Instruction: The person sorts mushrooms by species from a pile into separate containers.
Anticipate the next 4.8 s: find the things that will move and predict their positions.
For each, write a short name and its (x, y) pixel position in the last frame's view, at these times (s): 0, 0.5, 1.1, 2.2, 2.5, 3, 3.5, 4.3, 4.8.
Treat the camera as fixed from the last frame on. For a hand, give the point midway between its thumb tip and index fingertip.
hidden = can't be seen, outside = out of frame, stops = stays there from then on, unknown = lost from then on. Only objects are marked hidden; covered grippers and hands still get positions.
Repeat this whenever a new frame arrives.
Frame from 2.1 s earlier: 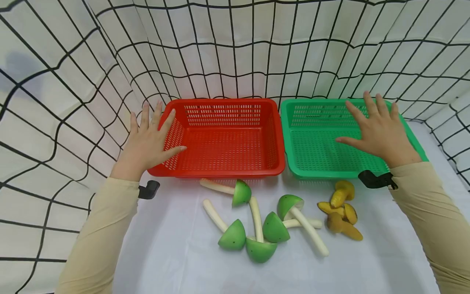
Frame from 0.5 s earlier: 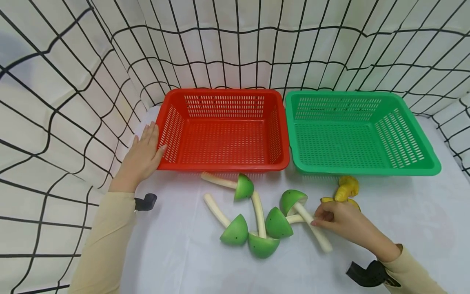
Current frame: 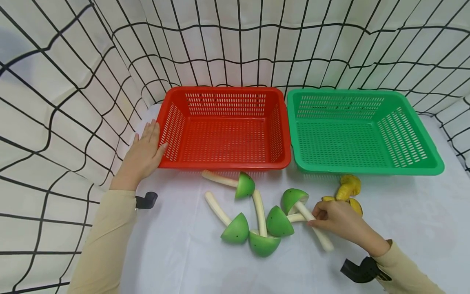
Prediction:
green-capped toy mushroom with white stem: (303, 211) (303, 206) (299, 196) (279, 166) (274, 161) (265, 150) (258, 138) (246, 131) (242, 134)
right hand: (301, 221) (302, 215) (299, 208) (282, 177) (276, 171) (268, 160) (259, 148) (246, 140) (241, 141)

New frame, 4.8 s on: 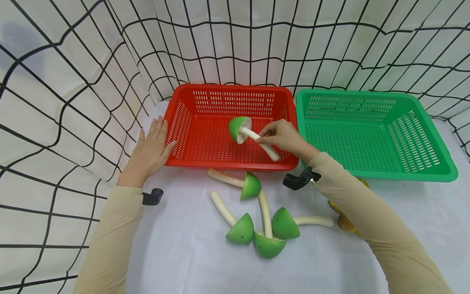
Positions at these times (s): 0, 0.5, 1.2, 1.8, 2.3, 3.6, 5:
green-capped toy mushroom with white stem: (249, 134) (242, 143) (244, 149) (245, 154) stops
right hand: (248, 141) (241, 148) (242, 153) (244, 151) (257, 150) (301, 198) (304, 216)

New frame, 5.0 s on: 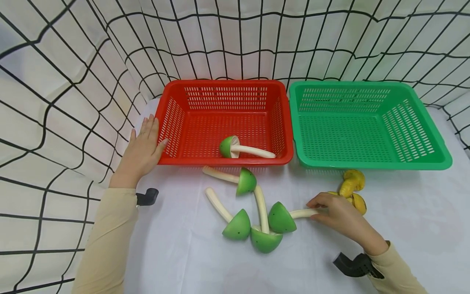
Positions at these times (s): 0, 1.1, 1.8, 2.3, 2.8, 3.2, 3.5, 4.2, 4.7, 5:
green-capped toy mushroom with white stem: (292, 215) (292, 214) (292, 214) (292, 212) (291, 212) (291, 211) (291, 208) (291, 202) (291, 195) (291, 191)
right hand: (300, 211) (302, 212) (302, 211) (302, 210) (302, 210) (304, 209) (305, 207) (306, 202) (306, 197) (306, 194)

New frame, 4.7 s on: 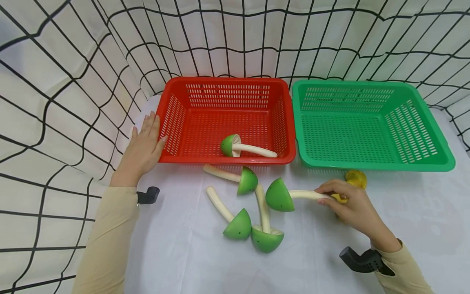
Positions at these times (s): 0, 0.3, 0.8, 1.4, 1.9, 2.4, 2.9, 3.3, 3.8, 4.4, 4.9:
green-capped toy mushroom with white stem: (292, 194) (292, 190) (290, 187) (287, 182) (284, 177) (283, 168) (275, 163) (269, 158) (261, 149) (251, 139) (244, 132)
right hand: (307, 197) (307, 194) (305, 191) (303, 187) (301, 182) (300, 175) (292, 168) (285, 163) (277, 153) (266, 144) (259, 137)

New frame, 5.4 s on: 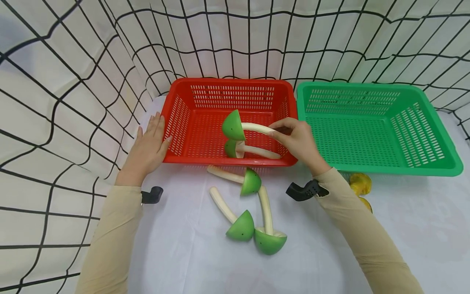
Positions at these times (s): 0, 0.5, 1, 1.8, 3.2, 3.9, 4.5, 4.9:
green-capped toy mushroom with white stem: (246, 127) (245, 130) (243, 128) (257, 117) stops
right hand: (261, 132) (258, 133) (256, 133) (258, 132) (276, 171) (278, 201) (267, 230) (261, 243)

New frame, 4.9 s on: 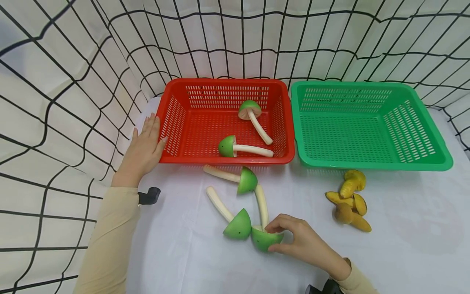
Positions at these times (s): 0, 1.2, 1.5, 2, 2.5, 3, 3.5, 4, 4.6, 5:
green-capped toy mushroom with white stem: (265, 226) (265, 224) (266, 222) (266, 221) (270, 219) (271, 216) (272, 211) (272, 211) (274, 205) (272, 194)
right hand: (257, 241) (257, 242) (258, 240) (259, 240) (262, 237) (266, 236) (269, 231) (269, 230) (273, 228) (272, 216)

